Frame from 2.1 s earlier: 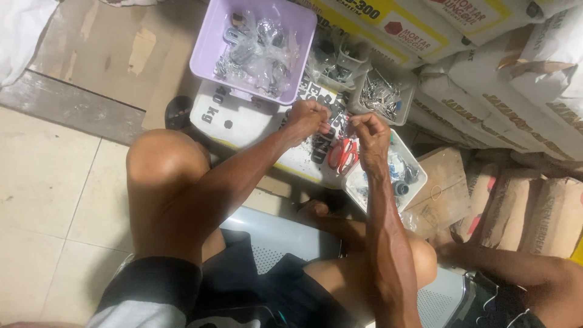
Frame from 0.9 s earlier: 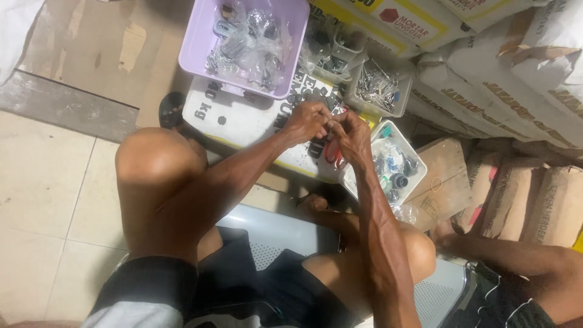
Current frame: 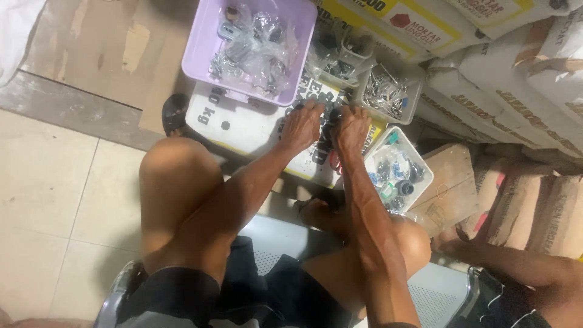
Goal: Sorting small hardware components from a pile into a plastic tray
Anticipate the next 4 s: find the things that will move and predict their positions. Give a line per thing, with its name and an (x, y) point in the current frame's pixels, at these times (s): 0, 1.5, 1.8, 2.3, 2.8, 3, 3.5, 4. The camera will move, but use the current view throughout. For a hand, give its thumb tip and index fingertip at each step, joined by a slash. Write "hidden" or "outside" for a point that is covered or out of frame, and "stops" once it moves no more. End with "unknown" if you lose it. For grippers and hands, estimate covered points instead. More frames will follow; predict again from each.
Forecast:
left hand: (316, 117)/(320, 115) (331, 110)/(336, 105) (334, 116)/(338, 112) (337, 113)/(341, 110) (334, 124)/(339, 125) (324, 128)/(324, 128) (326, 115)/(328, 117) (330, 114)/(330, 116)
right hand: (338, 123)/(339, 114) (342, 124)/(341, 129) (341, 128)/(341, 132) (343, 124)/(346, 115) (337, 133)/(341, 127) (331, 141)/(338, 138) (352, 131)/(357, 129) (351, 127)/(352, 128)

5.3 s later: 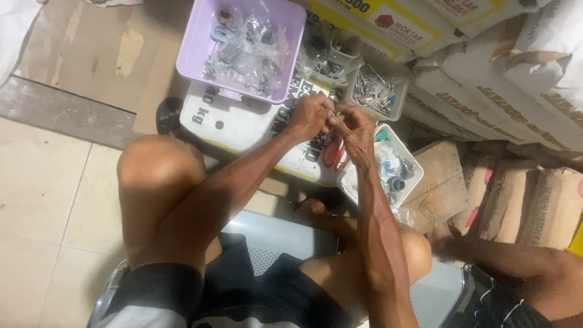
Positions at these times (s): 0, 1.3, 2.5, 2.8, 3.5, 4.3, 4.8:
left hand: (328, 111)/(332, 108) (311, 116)/(313, 120) (327, 110)/(331, 108) (328, 125)/(330, 121) (307, 147)/(304, 149) (311, 114)/(312, 114) (329, 120)/(332, 117)
right hand: (328, 118)/(334, 107) (342, 130)/(343, 128) (332, 123)/(336, 111) (326, 127)/(332, 124) (355, 131)/(354, 129) (350, 129)/(348, 127) (351, 122)/(348, 126)

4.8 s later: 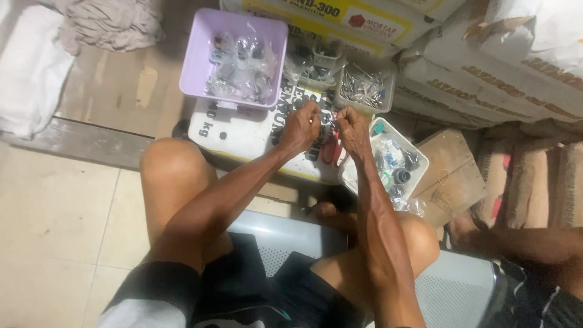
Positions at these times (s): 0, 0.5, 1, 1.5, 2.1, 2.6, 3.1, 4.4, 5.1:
small metal screw: (334, 115) (319, 113) (337, 100) (335, 99) (329, 103) (325, 105) (326, 107) hidden hidden
left hand: (317, 117)/(319, 114) (320, 108)/(317, 109) (328, 95)/(329, 95) (307, 94)/(309, 90) (315, 97)/(316, 92) (315, 101)/(318, 97) (321, 108)/(329, 109) (296, 118)/(301, 123) (304, 118)/(304, 121)
right hand: (339, 118)/(338, 121) (323, 113)/(324, 119) (342, 96)/(344, 101) (342, 100)/(344, 96) (334, 103)/(335, 100) (329, 105)/(330, 103) (324, 108)/(327, 106) (335, 121)/(333, 122) (332, 128)/(334, 128)

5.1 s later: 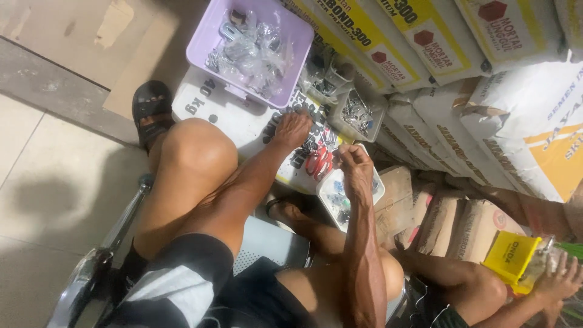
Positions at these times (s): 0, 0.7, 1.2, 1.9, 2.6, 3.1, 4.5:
small metal screw: hidden (338, 150) (358, 146) (350, 132) (347, 129) (348, 129) hidden
left hand: (303, 125)/(302, 128) (305, 125)/(302, 130) (335, 137)/(337, 137) (339, 115)/(339, 110) (337, 127)/(338, 129) (326, 119)/(330, 116) (285, 140)/(282, 141)
right hand: (340, 149)/(341, 149) (340, 149)/(343, 137) (363, 150)/(363, 144) (357, 137)/(356, 129) (354, 135)/(351, 131) (352, 133)/(351, 127) (316, 141)/(319, 127)

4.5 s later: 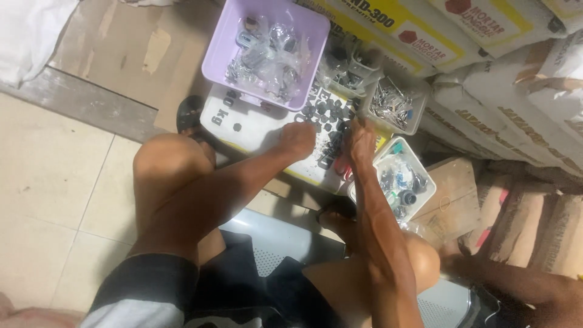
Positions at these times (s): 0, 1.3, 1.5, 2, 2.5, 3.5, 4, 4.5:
left hand: (306, 140)/(304, 141) (342, 108)/(344, 112) (346, 107)/(346, 110) (345, 122)/(344, 125) (319, 135)/(317, 132) (324, 136)/(324, 140) (328, 123)/(331, 122) (335, 121)/(338, 119)
right hand: (344, 137)/(346, 122) (359, 128)/(360, 122) (359, 133)/(360, 126) (352, 132)/(351, 126) (337, 143)/(342, 143) (362, 148)/(364, 143) (349, 145)/(354, 141) (350, 138)/(351, 138)

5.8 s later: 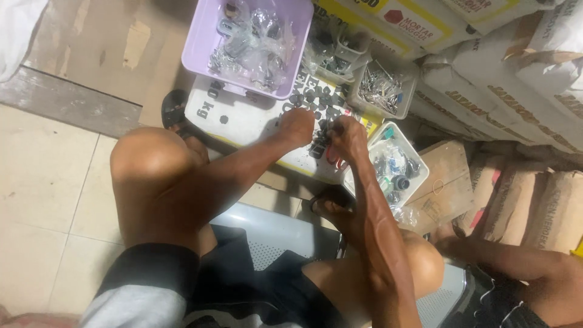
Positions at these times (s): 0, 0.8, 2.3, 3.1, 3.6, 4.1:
left hand: (304, 131)/(305, 132) (293, 126)/(295, 123) (325, 112)/(327, 111) (328, 119)/(335, 114) (314, 122)/(313, 124) (307, 120)/(309, 122)
right hand: (330, 134)/(332, 128) (345, 127)/(350, 123) (335, 127)/(336, 131) (336, 124)/(339, 114) (349, 131)/(343, 121) (344, 132)/(343, 129)

